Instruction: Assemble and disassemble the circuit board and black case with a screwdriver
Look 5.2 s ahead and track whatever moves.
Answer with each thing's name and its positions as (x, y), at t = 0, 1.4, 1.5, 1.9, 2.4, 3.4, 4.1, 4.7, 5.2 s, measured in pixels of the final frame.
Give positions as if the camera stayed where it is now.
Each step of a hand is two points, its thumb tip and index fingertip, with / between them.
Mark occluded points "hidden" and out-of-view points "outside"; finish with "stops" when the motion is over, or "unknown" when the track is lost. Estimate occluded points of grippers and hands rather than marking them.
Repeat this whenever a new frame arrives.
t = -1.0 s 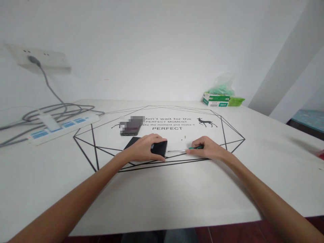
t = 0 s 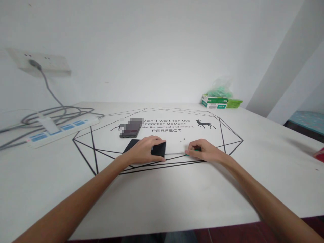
left hand: (165, 161)/(166, 143) (166, 159)/(166, 143) (167, 159)/(166, 143) (166, 159)/(166, 143) (167, 159)/(166, 142) (166, 157)/(167, 155) stops
right hand: (185, 151)/(196, 157) (184, 156)/(193, 154) (185, 152)/(193, 155) (184, 160)/(194, 155) (184, 160)/(196, 156) (186, 153)/(193, 156) stops

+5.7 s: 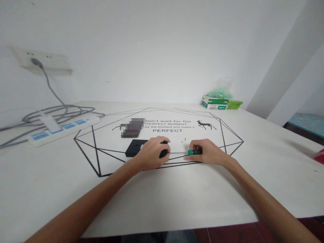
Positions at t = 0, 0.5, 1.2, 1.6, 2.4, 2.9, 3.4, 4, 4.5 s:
green and black screwdriver: (190, 153) (191, 154) (203, 139) (206, 139) (203, 145) stops
black case cover: (146, 149) (146, 149) (146, 149) (146, 149) (151, 142) (156, 137) (167, 133) (166, 132) (163, 133)
green circuit board on metal base: hidden hidden hidden hidden hidden hidden (150, 136) (147, 165) (157, 161)
left hand: (168, 154)/(169, 156) (169, 154)/(169, 155) (172, 140)/(171, 143) (174, 141)/(174, 137) (160, 144)/(160, 135) (155, 126)/(163, 127) (151, 121)/(156, 123) (159, 155)/(151, 161) (166, 149)/(163, 154)
right hand: (187, 158)/(194, 155) (188, 159)/(194, 155) (199, 142)/(206, 143) (202, 140)/(208, 144) (200, 133)/(207, 138) (154, 139)/(161, 146) (167, 133)/(181, 141) (166, 129)/(173, 137) (166, 134)/(169, 134)

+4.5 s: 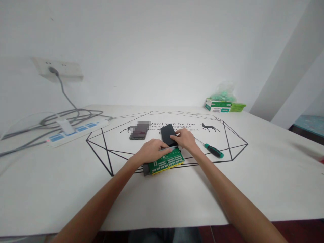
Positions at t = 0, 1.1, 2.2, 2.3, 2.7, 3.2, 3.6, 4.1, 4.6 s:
green and black screwdriver: (208, 147) (208, 147) (208, 147) (208, 147) (211, 150) (200, 132) (193, 123) (190, 120) (193, 118)
green circuit board on metal base: (164, 161) (163, 160) (166, 155) stops
left hand: (172, 150)/(169, 155) (173, 150)/(170, 150) (174, 164)/(175, 148) (172, 164)/(175, 148) (173, 164)/(174, 145) (172, 164)/(171, 141) (173, 161)/(171, 144) (174, 162)/(172, 145) (176, 162)/(172, 146)
right hand: (171, 136)/(175, 136) (172, 139)/(174, 141) (193, 135)/(197, 130) (197, 146)/(199, 137) (205, 151)/(204, 144) (196, 127)/(192, 126) (189, 125)/(194, 124) (190, 121)/(194, 117) (194, 114)/(199, 115)

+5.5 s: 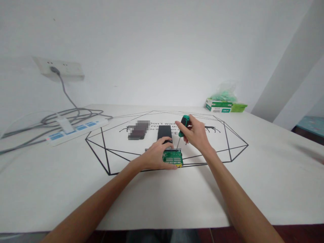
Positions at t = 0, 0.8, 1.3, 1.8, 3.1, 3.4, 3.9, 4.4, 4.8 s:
left hand: (177, 169)/(174, 150) (175, 148)/(177, 146) (177, 146)/(178, 147) (178, 146)/(179, 150) (178, 146)/(181, 147) stops
right hand: (176, 122)/(186, 128) (178, 127)/(175, 128) (174, 131)/(171, 127) (174, 130)/(173, 129) (172, 130)/(172, 127) (171, 131)/(172, 128) (171, 131)/(171, 131) (170, 132)/(171, 133) (170, 133)/(171, 134)

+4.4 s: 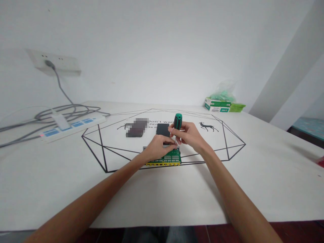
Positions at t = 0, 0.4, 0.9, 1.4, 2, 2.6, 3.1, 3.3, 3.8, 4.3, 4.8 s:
right hand: (168, 130)/(169, 131) (168, 131)/(170, 133) (169, 130)/(170, 132) (168, 130)/(170, 133) (168, 129)/(171, 134) (169, 127)/(172, 135) (170, 126)/(171, 133) (169, 126)/(172, 130) (169, 127)/(172, 129) (170, 128)/(176, 135) (173, 125)/(179, 130)

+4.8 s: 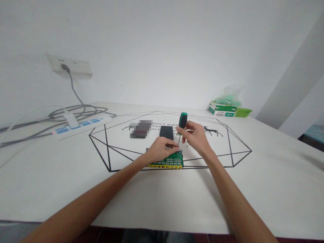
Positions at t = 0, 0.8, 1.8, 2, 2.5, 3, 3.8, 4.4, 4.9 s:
green and black screwdriver: (182, 127) (185, 125) (185, 126) (183, 126) (172, 134) (170, 137) (173, 135) stops
left hand: (179, 149)/(179, 150) (177, 150)/(178, 148) (161, 151)/(161, 152) (161, 151)/(160, 152) (164, 152)/(164, 152) (169, 155)/(171, 156) (172, 157)/(173, 157) (171, 160)/(174, 158) (171, 160)/(172, 158)
right hand: (177, 127)/(182, 133) (180, 124)/(184, 128) (179, 126)/(184, 131) (177, 126)/(182, 132) (165, 136)/(174, 140) (166, 146)/(172, 145) (162, 142)/(164, 137) (161, 143)/(162, 141) (161, 144)/(161, 142)

